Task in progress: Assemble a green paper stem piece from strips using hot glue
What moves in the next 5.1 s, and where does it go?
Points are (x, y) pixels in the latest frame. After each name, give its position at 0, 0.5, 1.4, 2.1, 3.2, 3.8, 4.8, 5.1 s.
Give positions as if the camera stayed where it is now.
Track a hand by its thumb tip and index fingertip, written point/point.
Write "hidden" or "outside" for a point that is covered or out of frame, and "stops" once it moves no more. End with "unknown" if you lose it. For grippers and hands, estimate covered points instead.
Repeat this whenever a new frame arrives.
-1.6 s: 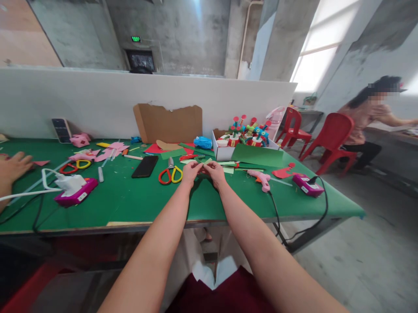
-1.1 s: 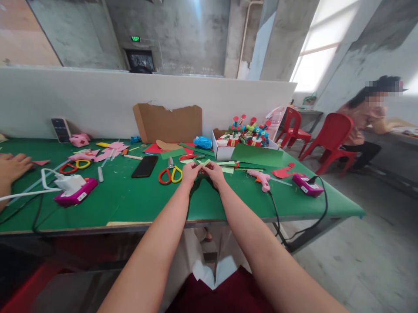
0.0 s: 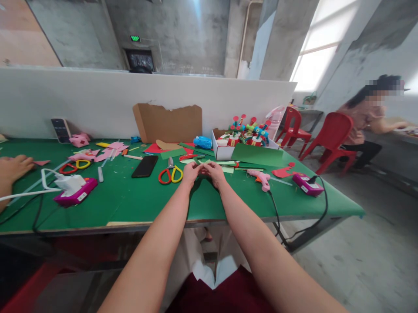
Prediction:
right hand: (201, 163)/(204, 166) (203, 162)/(207, 166) (214, 156)/(213, 160) (204, 165)/(205, 166) stops

